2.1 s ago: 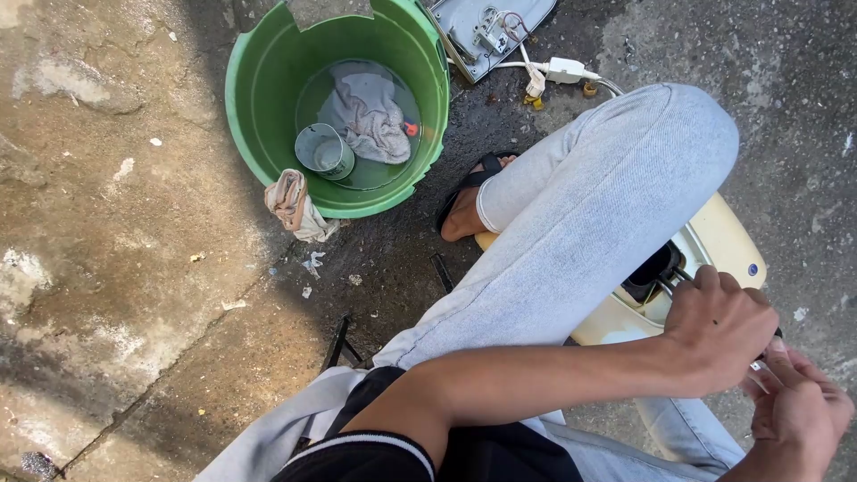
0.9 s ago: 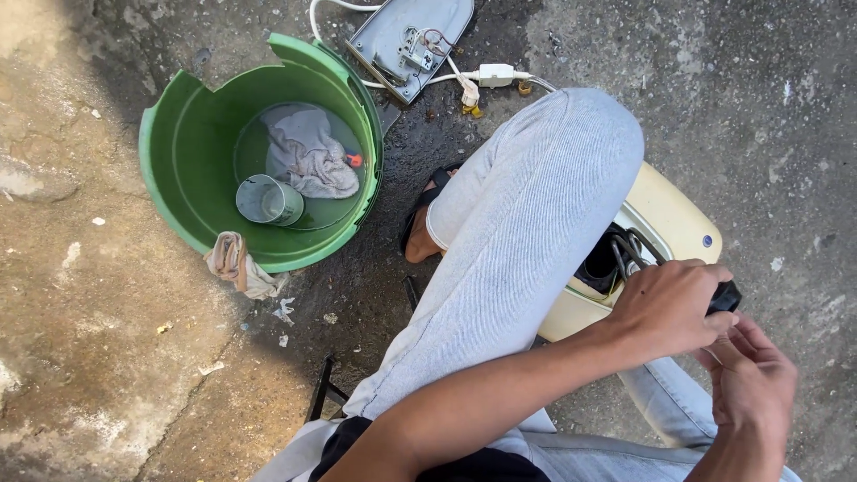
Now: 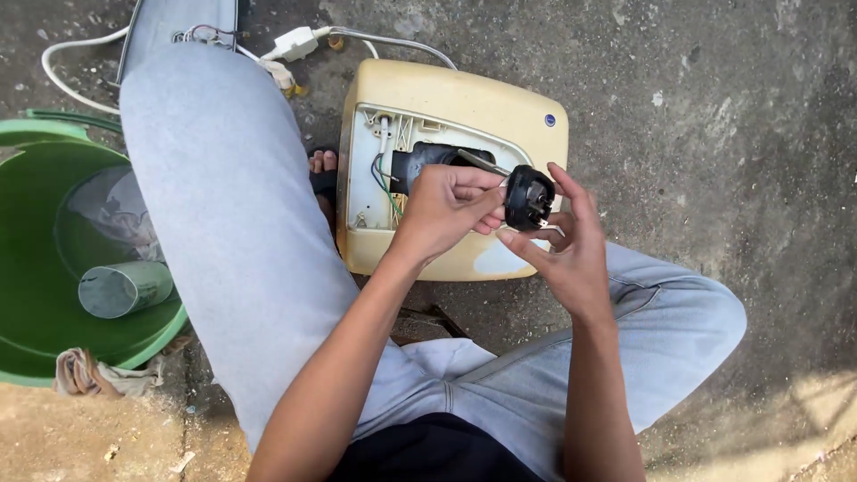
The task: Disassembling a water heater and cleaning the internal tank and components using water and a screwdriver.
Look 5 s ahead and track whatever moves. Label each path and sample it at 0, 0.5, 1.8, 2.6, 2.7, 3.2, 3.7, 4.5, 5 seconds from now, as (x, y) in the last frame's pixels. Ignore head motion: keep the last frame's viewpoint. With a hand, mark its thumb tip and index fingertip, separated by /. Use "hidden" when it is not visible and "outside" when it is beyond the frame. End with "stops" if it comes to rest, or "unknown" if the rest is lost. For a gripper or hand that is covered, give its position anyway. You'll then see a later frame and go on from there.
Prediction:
metal heating element: (493, 171) (503, 173) (503, 163) (477, 70) (396, 18) outside (88, 292) (128, 246) (128, 246)
black rubber gasket ring: (528, 197) (539, 203) (615, 201) (665, 135) (630, 149) (586, 164) (557, 162) (583, 182) (580, 187)
wet grey cloth: (118, 212) (118, 212) (118, 212) (118, 212) (118, 212) (118, 212) (118, 212) (199, 221) (192, 253)
left hand: (501, 199)/(504, 186) (513, 198)/(509, 203) (532, 167)/(517, 160) (466, 62)/(441, 26) outside/(331, 22) outside (77, 299)/(60, 298) (254, 265)/(188, 225) (192, 261)/(179, 266)
right hand: (499, 237)/(551, 165) (514, 231)/(548, 178) (655, 207)/(592, 195) (697, 168)/(645, 119) (653, 174)/(624, 128) (616, 183)/(575, 162) (592, 179)/(543, 153) (615, 192)/(565, 185) (611, 189)/(563, 189)

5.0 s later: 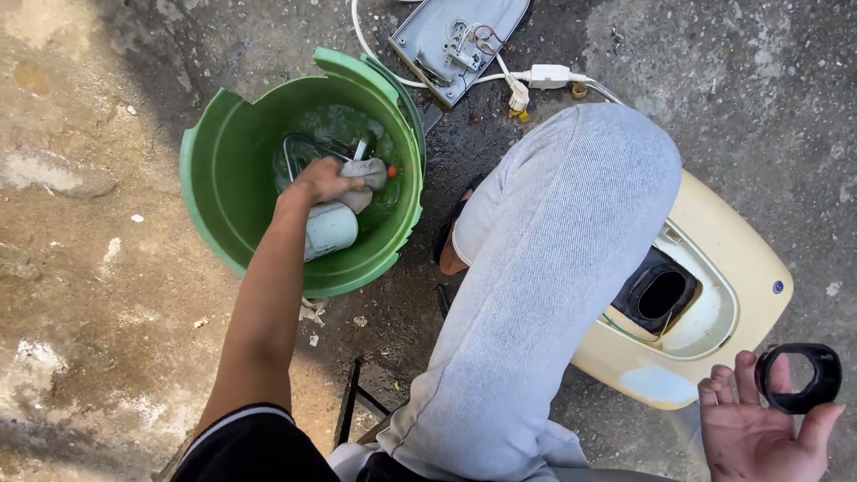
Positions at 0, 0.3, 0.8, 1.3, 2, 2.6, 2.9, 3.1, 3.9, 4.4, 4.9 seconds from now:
black rubber gasket ring: (798, 378) (809, 372) (801, 390) (767, 379) (700, 360) (700, 349) (687, 343) (673, 345) (657, 351) (669, 350) (668, 345)
wet grey cloth: (359, 178) (335, 155) (329, 163) (343, 172) (338, 215) (303, 199) (329, 225) (336, 220) (349, 226) (271, 196) (285, 196)
left hand: (358, 187)/(339, 181) (337, 166)/(337, 152) (316, 136)/(329, 133) (336, 147)/(358, 141) (331, 194)/(315, 185) (304, 164)/(272, 180) (331, 187)/(302, 184) (331, 194)/(315, 181) (350, 187)/(327, 198) (264, 147)/(251, 159) (304, 171)/(271, 152)
right hand: (837, 403)/(775, 366) (838, 394)/(790, 354) (842, 417)/(777, 364) (803, 408)/(753, 378) (717, 368)/(684, 355) (718, 357)/(687, 346) (716, 360)/(680, 334) (693, 358)/(664, 337) (674, 363)/(645, 347) (686, 358)/(661, 347) (682, 355)/(659, 345)

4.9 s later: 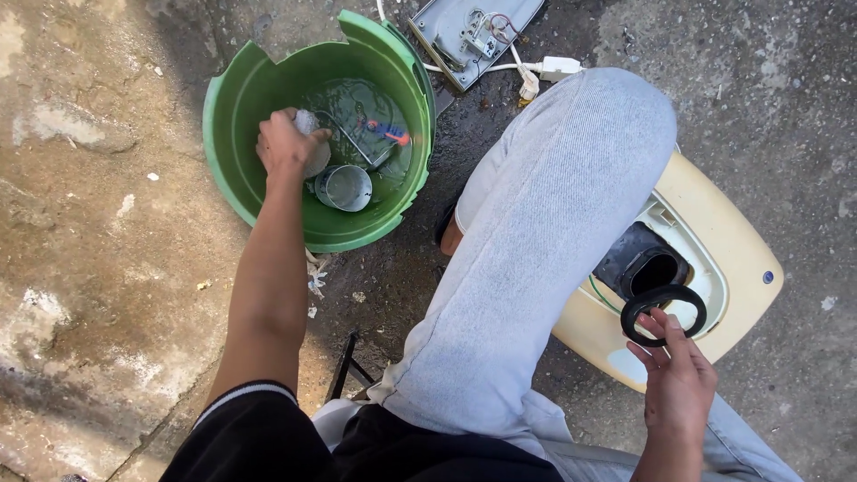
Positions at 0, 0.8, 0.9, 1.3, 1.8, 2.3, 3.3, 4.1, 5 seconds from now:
black rubber gasket ring: (664, 315) (696, 287) (696, 278) (680, 270) (577, 22) (384, 146) (392, 127) (390, 137) (375, 108)
wet grey cloth: (312, 145) (317, 154) (320, 159) (322, 138) (327, 176) stops
small pale cup: (344, 187) (344, 187) (344, 187) (344, 187) (341, 191) (374, 202) stops
blue and orange screwdriver handle: (390, 131) (390, 131) (390, 131) (390, 131) (390, 131) (390, 131) (390, 131) (390, 131) (415, 137)
left hand: (325, 137)/(295, 118) (312, 165)/(318, 149) (314, 164)/(319, 147) (327, 161)/(324, 143) (387, 196)/(383, 189) (444, 182)/(440, 173) (427, 144)/(420, 136) (393, 145)/(391, 152) (421, 148)/(417, 142)
right hand: (677, 322)/(656, 315) (685, 307)/(668, 291) (688, 299)/(660, 285) (713, 283)/(672, 276) (602, 7)/outside (441, 121)/(445, 112) (447, 77)/(437, 80) (446, 66)/(427, 85) (466, 49)/(418, 79)

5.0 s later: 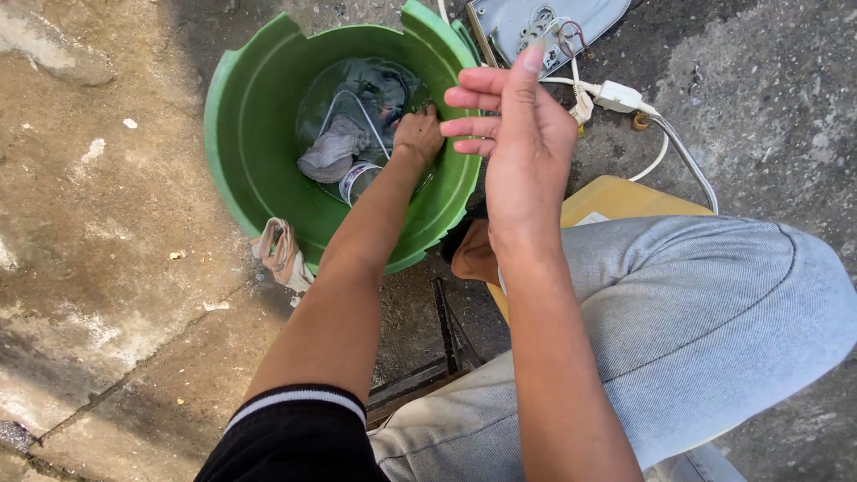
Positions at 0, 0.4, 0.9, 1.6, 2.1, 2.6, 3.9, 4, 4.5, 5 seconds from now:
blue and orange screwdriver handle: (430, 126) (440, 128) (700, 168) outside outside outside outside outside outside outside
metal screwdriver shaft: hidden hidden (625, 139) (830, 372) (755, 321) (782, 327) (822, 370) (823, 368) stops
left hand: (431, 129)/(428, 122) (425, 125)/(426, 106) (600, 113)/(586, 70) outside outside outside outside outside outside outside
right hand: (536, 64)/(461, 79) (568, 95)/(495, 99) outside (828, 368)/(826, 342) (750, 323)/(726, 305) (788, 333)/(765, 328) (810, 365)/(788, 363) (804, 364)/(784, 357) (850, 390)/(827, 378) (844, 383)/(813, 369)

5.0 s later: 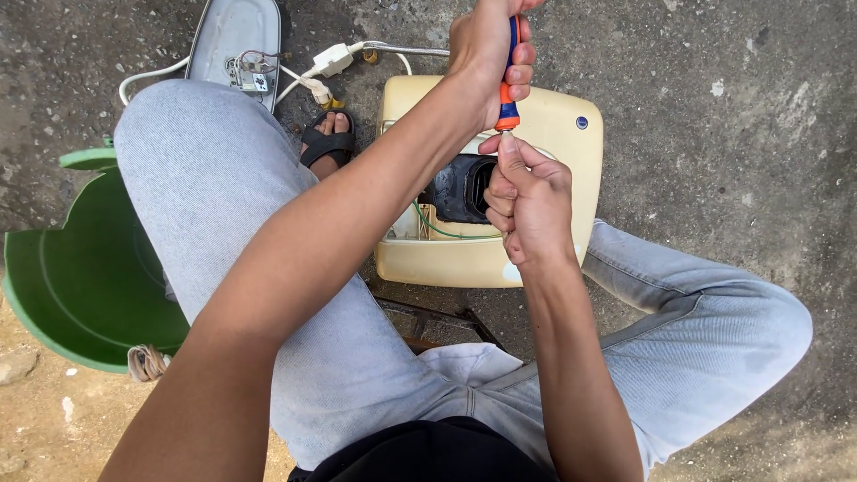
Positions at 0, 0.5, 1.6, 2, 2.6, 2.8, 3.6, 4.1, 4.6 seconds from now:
blue and orange screwdriver handle: (509, 70) (521, 76) (501, 24) (713, 7) (795, 67) outside (487, 20) (473, 24) (467, 22)
metal screwdriver shaft: (508, 135) (513, 134) (503, 94) (563, 104) (680, 123) (559, 109) (489, 71) (476, 76) (471, 68)
left hand: outside/(521, 32) (534, 3)/(535, 38) outside outside outside outside outside outside outside
right hand: (509, 138)/(488, 149) (511, 142)/(491, 148) (506, 101)/(485, 117) (607, 118)/(585, 110) (723, 92)/(707, 94) (615, 69)/(601, 71) (488, 81)/(474, 102) (466, 78)/(457, 110) (469, 75)/(454, 103)

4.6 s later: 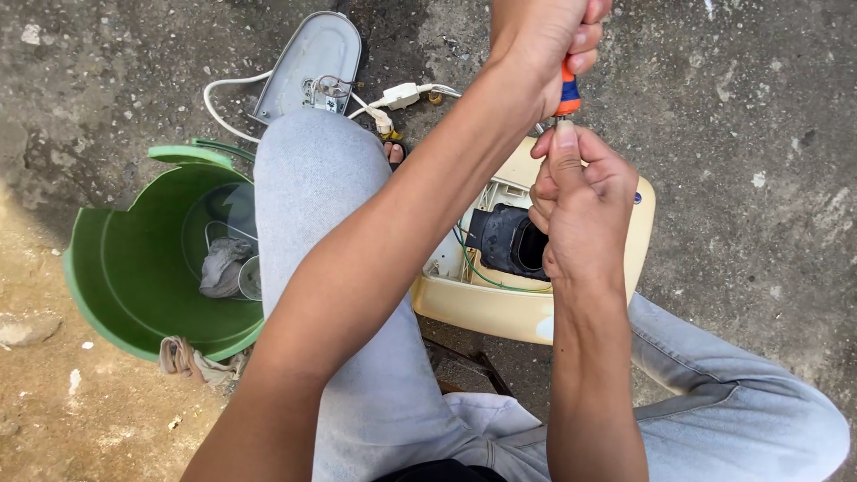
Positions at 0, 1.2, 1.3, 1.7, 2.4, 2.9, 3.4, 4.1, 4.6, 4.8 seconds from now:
blue and orange screwdriver handle: (568, 78) (573, 94) (576, 88) (600, 93) (605, 95) (609, 97) (612, 142) (646, 136) (633, 135) (627, 134)
metal screwdriver shaft: (561, 120) (573, 131) (575, 126) (591, 132) (581, 266) (707, 231) (764, 304) (652, 248) (625, 254) (627, 254)
left hand: outside/(591, 12) (594, 16)/(579, 28) (588, 14)/(577, 22) (625, 5)/(608, 20) outside outside/(634, 69) (614, 35)/(628, 99) (698, 48)/(657, 128) (690, 58)/(661, 127) (679, 58)/(652, 132)
right hand: (564, 129)/(543, 153) (576, 138)/(557, 163) (580, 135)/(559, 162) (593, 145)/(570, 163) (610, 261)/(572, 275) (696, 235)/(699, 235) (776, 326)/(781, 303) (645, 285)/(651, 260) (619, 293)/(626, 265) (618, 289)/(635, 259)

